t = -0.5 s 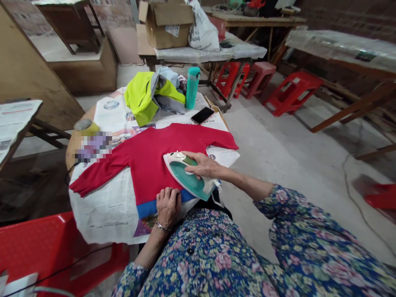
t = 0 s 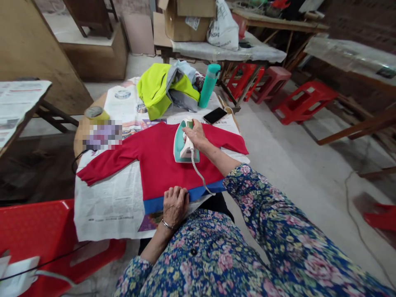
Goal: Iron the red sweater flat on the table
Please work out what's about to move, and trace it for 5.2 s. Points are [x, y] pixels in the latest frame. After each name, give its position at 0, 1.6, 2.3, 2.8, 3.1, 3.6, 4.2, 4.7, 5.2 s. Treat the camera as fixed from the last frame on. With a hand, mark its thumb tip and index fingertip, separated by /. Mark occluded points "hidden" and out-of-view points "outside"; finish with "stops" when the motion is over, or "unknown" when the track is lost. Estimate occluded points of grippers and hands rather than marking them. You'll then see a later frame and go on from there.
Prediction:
teal and white steam iron: [186, 143] [160, 165] [182, 156] [168, 144] [155, 151] [138, 161] [129, 170] [163, 172] [180, 190]
left hand: [183, 193]/[185, 193] [153, 198]/[157, 196] [155, 181]/[156, 182] [157, 182]/[157, 184] [156, 182]/[157, 184] [151, 185]/[155, 184] [150, 188]/[152, 187] [145, 187]/[144, 181] [138, 185]/[137, 180]
right hand: [179, 129]/[180, 121] [152, 161]/[140, 149] [175, 147]/[172, 135] [158, 136]/[155, 128] [144, 146]/[137, 134] [124, 161]/[112, 154] [123, 170]/[100, 163] [154, 172]/[143, 154] [175, 188]/[162, 168]

